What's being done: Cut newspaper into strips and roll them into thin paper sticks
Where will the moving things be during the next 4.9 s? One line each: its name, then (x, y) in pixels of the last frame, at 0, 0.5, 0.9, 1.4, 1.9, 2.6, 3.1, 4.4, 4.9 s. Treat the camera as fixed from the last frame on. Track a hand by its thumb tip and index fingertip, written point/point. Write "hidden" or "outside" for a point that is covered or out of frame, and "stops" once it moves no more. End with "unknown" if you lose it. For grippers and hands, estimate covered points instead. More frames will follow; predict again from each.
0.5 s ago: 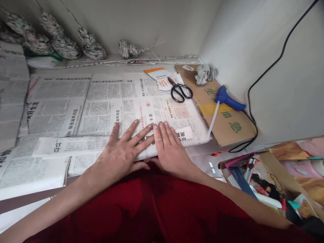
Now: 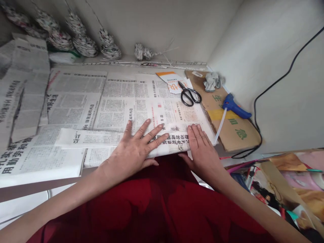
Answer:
folded newspaper strip: (138, 139) (142, 138) (145, 140) (137, 138) (141, 138) (139, 139) (140, 139) (142, 147) (142, 134)
left hand: (158, 162)/(169, 136) (157, 161)/(167, 135) (155, 171)/(151, 128) (107, 176)/(85, 128) (141, 166)/(138, 134) (108, 170)/(78, 133) (135, 172)/(127, 136) (94, 165)/(101, 147) (98, 132)/(97, 117)
right hand: (181, 151)/(190, 127) (178, 152)/(190, 128) (168, 153)/(165, 133) (169, 151)/(166, 132) (139, 160)/(138, 134) (180, 151)/(192, 129) (145, 164)/(143, 138) (185, 156)/(187, 138) (188, 131)/(191, 117)

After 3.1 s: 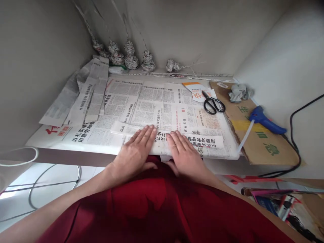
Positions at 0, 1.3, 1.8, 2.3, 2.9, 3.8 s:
folded newspaper strip: (165, 136) (166, 143) (168, 132) (165, 131) (165, 131) (169, 121)
left hand: (158, 163)/(157, 131) (130, 150)/(137, 136) (137, 125)/(137, 114) (150, 152)/(148, 124) (134, 136)/(138, 125) (178, 141)/(179, 137)
right hand: (167, 159)/(168, 136) (204, 159)/(208, 143) (210, 136)/(214, 123) (170, 156)/(179, 129) (202, 145)/(202, 131) (204, 130)/(198, 130)

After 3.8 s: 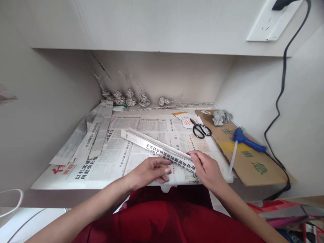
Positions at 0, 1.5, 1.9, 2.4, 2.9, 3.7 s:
folded newspaper strip: (163, 150) (152, 124) (157, 126) (155, 128) (155, 128) (154, 125)
black-handled scissors: (199, 129) (199, 129) (199, 129) (199, 129) (199, 129) (179, 137)
blue hot glue gun: (245, 140) (245, 140) (245, 140) (242, 135) (241, 137) (229, 133)
left hand: (171, 169)/(173, 164) (153, 119)/(153, 120) (156, 121)/(157, 121) (153, 120)/(153, 120) (153, 120)/(155, 122) (151, 118)/(154, 120)
right hand: (193, 156)/(189, 155) (175, 174)/(167, 165) (207, 141)/(205, 146) (232, 133)/(243, 130) (238, 141)/(243, 133) (172, 136)/(176, 139)

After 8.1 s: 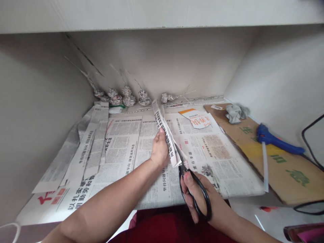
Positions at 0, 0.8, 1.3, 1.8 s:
folded newspaper strip: (166, 132) (167, 141) (167, 141) (170, 141)
right hand: (184, 170)/(184, 189) (184, 176)/(181, 196) (183, 179)/(187, 198) (184, 174)/(182, 194)

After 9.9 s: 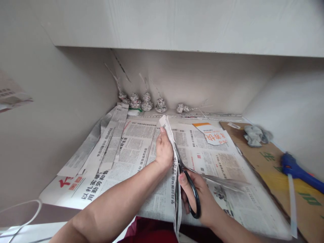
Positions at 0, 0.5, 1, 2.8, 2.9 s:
right hand: (177, 173)/(182, 188) (180, 179)/(186, 194) (178, 172)/(184, 188) (179, 170)/(182, 183) (180, 169)/(183, 183)

